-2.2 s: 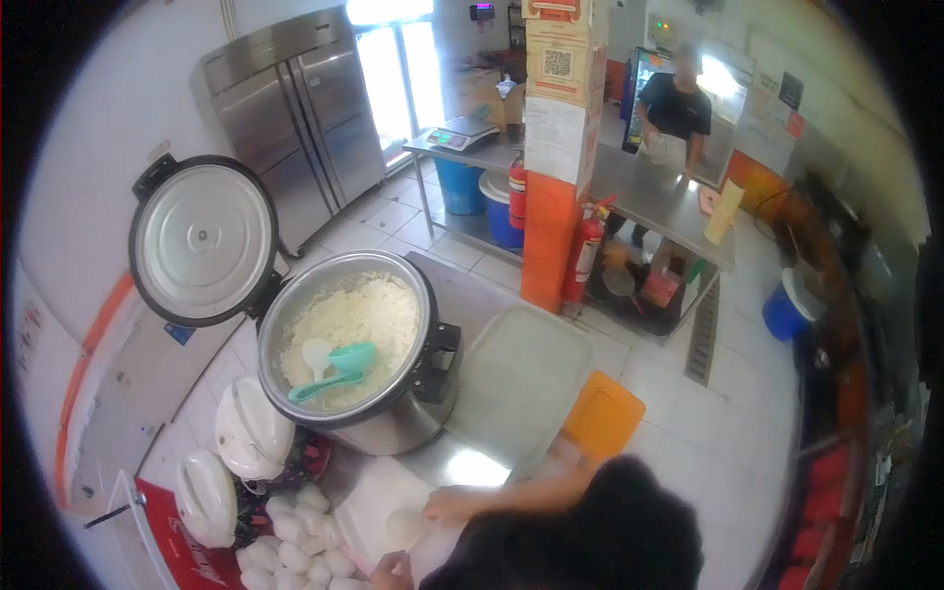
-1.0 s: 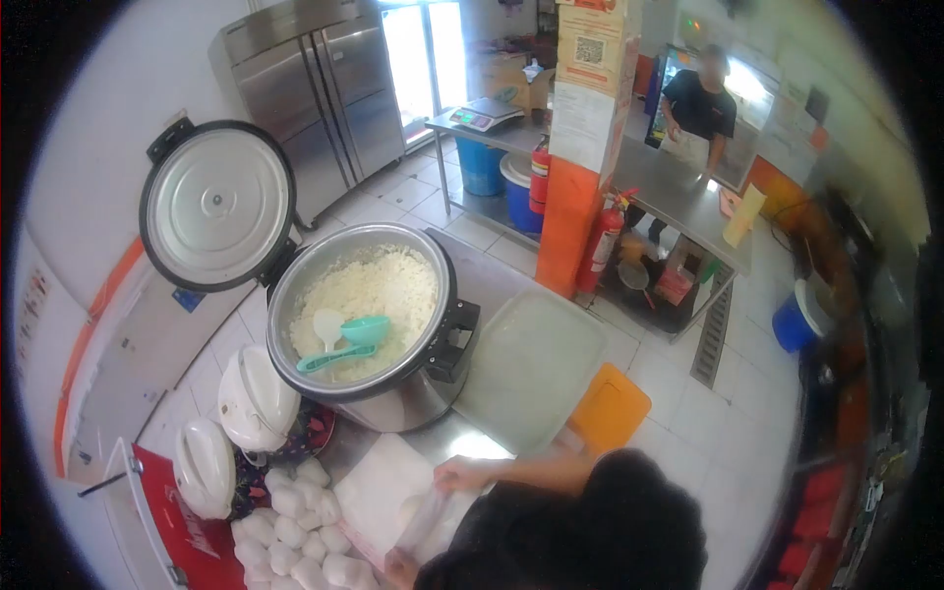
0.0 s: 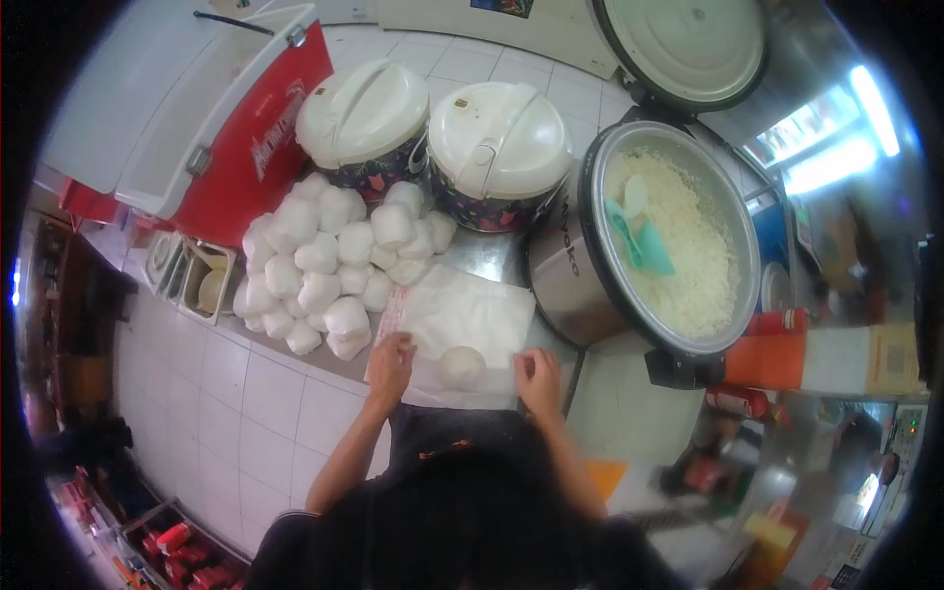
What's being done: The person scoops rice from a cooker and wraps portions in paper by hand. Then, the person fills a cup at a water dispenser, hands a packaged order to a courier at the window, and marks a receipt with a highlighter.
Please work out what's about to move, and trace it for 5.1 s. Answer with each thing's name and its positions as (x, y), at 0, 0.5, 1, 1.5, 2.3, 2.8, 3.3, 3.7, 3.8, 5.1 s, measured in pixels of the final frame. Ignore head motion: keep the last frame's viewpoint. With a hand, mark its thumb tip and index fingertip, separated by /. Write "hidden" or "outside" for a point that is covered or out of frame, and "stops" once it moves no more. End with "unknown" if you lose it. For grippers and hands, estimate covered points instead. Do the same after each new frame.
rice portion in white paper: (462, 367) (463, 362) (454, 368) (450, 370) (462, 390) (460, 398) (463, 371) (467, 364) (461, 363) (477, 376)
left hand: (414, 349)/(408, 338) (446, 319)/(453, 299) (451, 409)/(459, 401) (435, 330)/(440, 304) (459, 414)/(466, 404) (452, 408)/(454, 399) (433, 391)/(439, 381) (435, 374)/(438, 364) (438, 370)/(435, 351) (455, 374)/(460, 354)
right hand: (519, 358)/(523, 361) (497, 324)/(496, 313) (482, 328)/(482, 304) (486, 327)/(488, 313) (466, 393)/(465, 380) (462, 404)/(460, 383) (488, 409)/(482, 393) (499, 382)/(507, 375) (495, 367)/(502, 359) (496, 390)/(486, 375)

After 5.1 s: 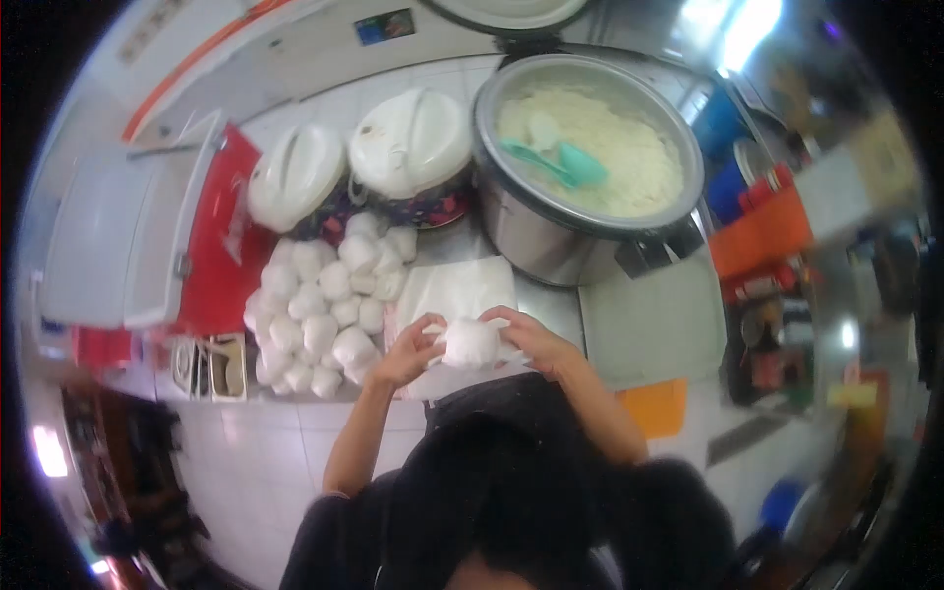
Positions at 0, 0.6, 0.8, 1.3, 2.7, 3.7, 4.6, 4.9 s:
teal rice scoop: (572, 165) (572, 165) (572, 165) (572, 165) (572, 165) (572, 165) (624, 169) (591, 94)
white rice paddle: (543, 131) (543, 131) (543, 131) (543, 131) (543, 131) (543, 131) (541, 115) (530, 65)
rice portion in white paper: (469, 344) (441, 352) (439, 336) (462, 337) (333, 262) (361, 253) stops
left hand: (448, 348)/(447, 330) (417, 350)/(412, 313) (444, 338)/(442, 310) (425, 321)/(443, 322) (290, 329)/(287, 322) (365, 271)/(354, 291) (544, 143)/(546, 140) (497, 86)/(492, 81)
right hand: (489, 348)/(475, 338) (483, 339)/(470, 340) (484, 332)/(466, 337) (486, 334)/(479, 335) (313, 264)/(329, 253) (564, 115)/(571, 118) (650, 161)/(639, 147) (622, 113)/(620, 102)

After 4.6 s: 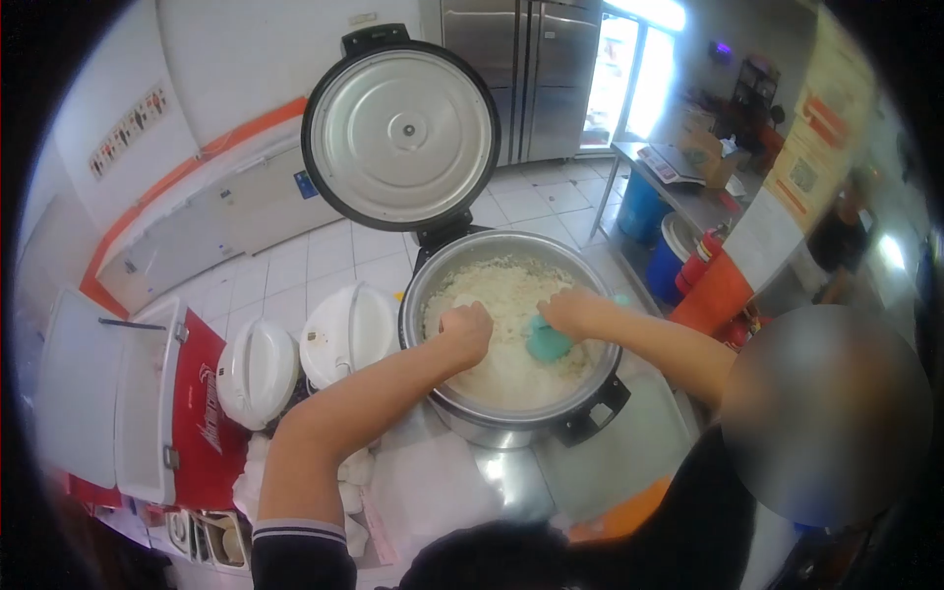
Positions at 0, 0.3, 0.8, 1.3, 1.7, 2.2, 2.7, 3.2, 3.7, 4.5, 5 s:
teal rice scoop: (547, 339) (506, 269) (454, 321) (515, 378) (513, 301) (532, 258) (521, 261) (532, 269) (534, 258) (567, 317) (458, 478)
white rice paddle: (463, 304) (437, 284) (382, 359) (389, 355) (396, 301) (449, 249) (491, 272) (508, 268) (486, 227) (466, 255) hidden
left hand: (469, 337)/(471, 331) (410, 327)/(405, 318) (407, 398)/(412, 387) (408, 400)/(409, 384) (384, 359)/(379, 332) (453, 294)/(458, 280) (487, 321)/(483, 303) (484, 303)/(487, 293) (478, 267)/(482, 246) (463, 279)/(435, 241) (432, 547)/(389, 530)
right hand: (569, 329)/(557, 315) (536, 285)/(533, 272) (485, 308)/(489, 307) (541, 380)/(546, 371) (540, 342)/(543, 343) (529, 287)/(535, 288) (514, 298)/(515, 295) (526, 305)/(528, 308) (529, 293)/(537, 297) (551, 370)/(546, 375) (467, 488)/(455, 509)

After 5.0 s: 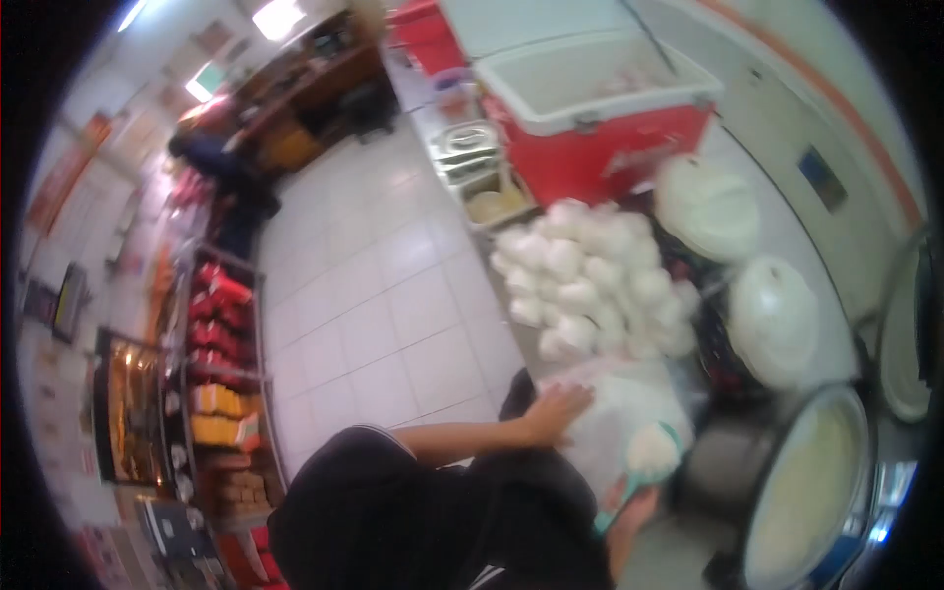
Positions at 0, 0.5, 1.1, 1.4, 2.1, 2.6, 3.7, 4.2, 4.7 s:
teal rice scoop: (651, 454) (632, 425) (776, 519) stops
rice portion in white paper: hidden hidden (625, 423) (626, 425) (609, 437) (597, 436) (604, 449) stops
left hand: (569, 438)/(585, 392) (569, 438)/(585, 395) (570, 436)/(575, 435) (585, 422)/(592, 420) (577, 417)/(572, 414) (617, 401)/(621, 398) (570, 463)/(591, 464) (566, 438)/(579, 436) (590, 424)/(596, 416)
right hand: (655, 477)/(630, 467) (629, 451)/(658, 434) (676, 480)/(694, 465) (617, 493)/(625, 484) (634, 480)/(633, 483) (650, 434)/(649, 437) (595, 468)/(603, 449) (609, 488)/(612, 478) (620, 465)/(624, 462)

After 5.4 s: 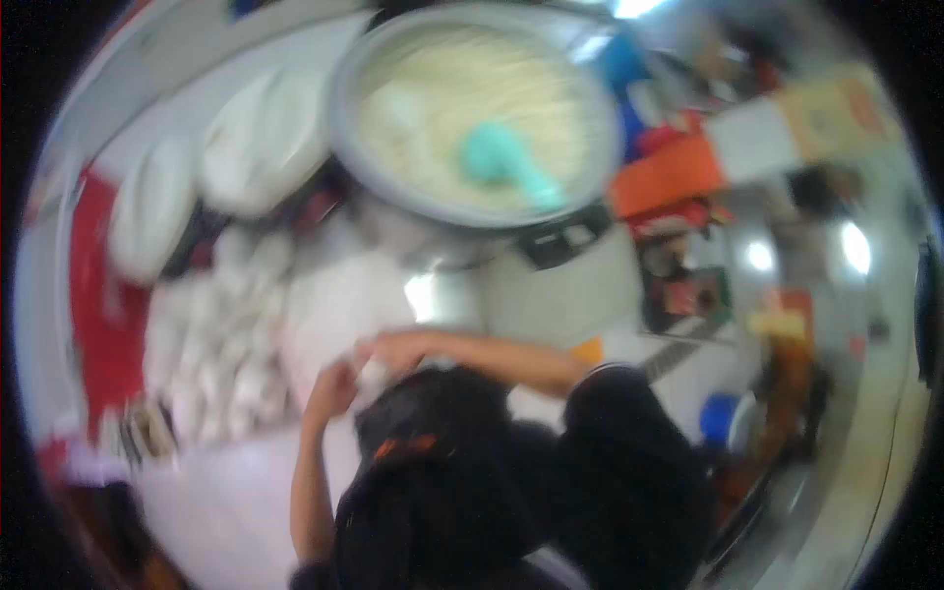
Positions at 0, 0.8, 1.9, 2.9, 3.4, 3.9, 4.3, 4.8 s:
teal rice scoop: (496, 156) (496, 156) (496, 156) (496, 156) (496, 156) (496, 156) (492, 152) (506, 62)
rice portion in white paper: (373, 375) (367, 376) (288, 400) (225, 357) (225, 357) (225, 357) (225, 357) hidden
left hand: (353, 387)/(351, 372) (396, 379)/(376, 367) (252, 441)/(265, 423) (162, 425)/(138, 423) (165, 419)/(144, 415) (176, 414)/(153, 420) (148, 434)/(128, 449) (435, 152)/(444, 135)
right hand: (389, 369)/(364, 361) (399, 402)/(383, 376) (271, 430)/(272, 389) (238, 376)/(241, 351) (244, 376)/(242, 352) (242, 373)/(248, 355) (483, 191)/(487, 192) (537, 74)/(540, 53)

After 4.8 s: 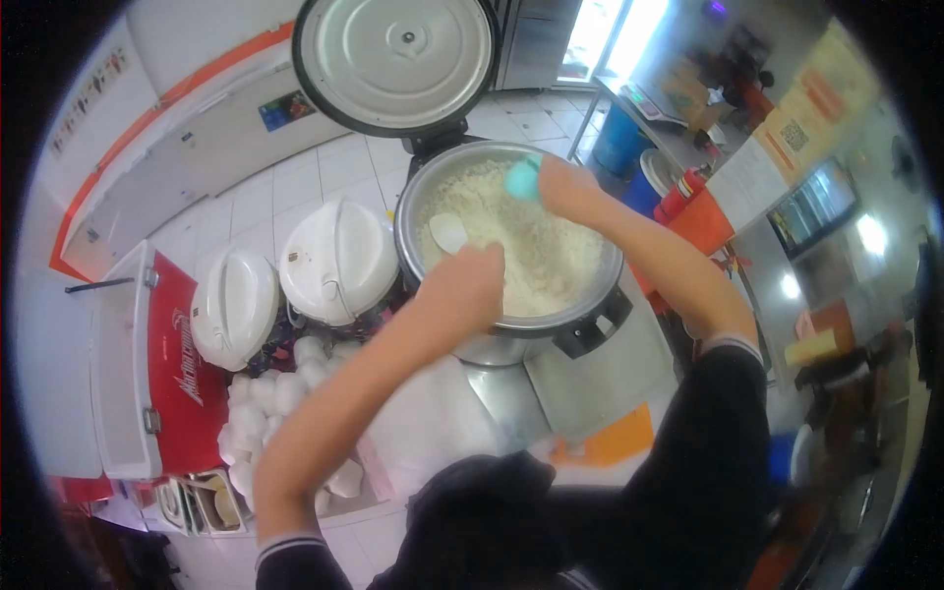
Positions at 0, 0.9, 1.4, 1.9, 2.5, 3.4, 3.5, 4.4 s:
teal rice scoop: (524, 178) (508, 280) (504, 260) (514, 198) (536, 183) (572, 231) (562, 307) (549, 232)
white rice paddle: (448, 233) (471, 202) (417, 197) (520, 181) (496, 189) (465, 283) (465, 283) hidden
rice portion in white paper: hidden hidden (495, 258) (498, 173) (543, 175) (565, 242) (545, 325) (417, 440)
left hand: (487, 285)/(491, 271) (457, 225)/(453, 220) (406, 243)/(404, 230) (515, 222)/(509, 202) (490, 213)/(485, 222) (465, 200)/(472, 164) (374, 322)/(367, 302) (417, 500)/(415, 487)
right hand: (549, 198)/(548, 177) (558, 262)/(563, 268) (552, 262)/(556, 251) (524, 209)/(532, 209) (542, 208)/(561, 216) (583, 286)/(555, 298) (567, 360)/(539, 389) (505, 336)/(529, 291)

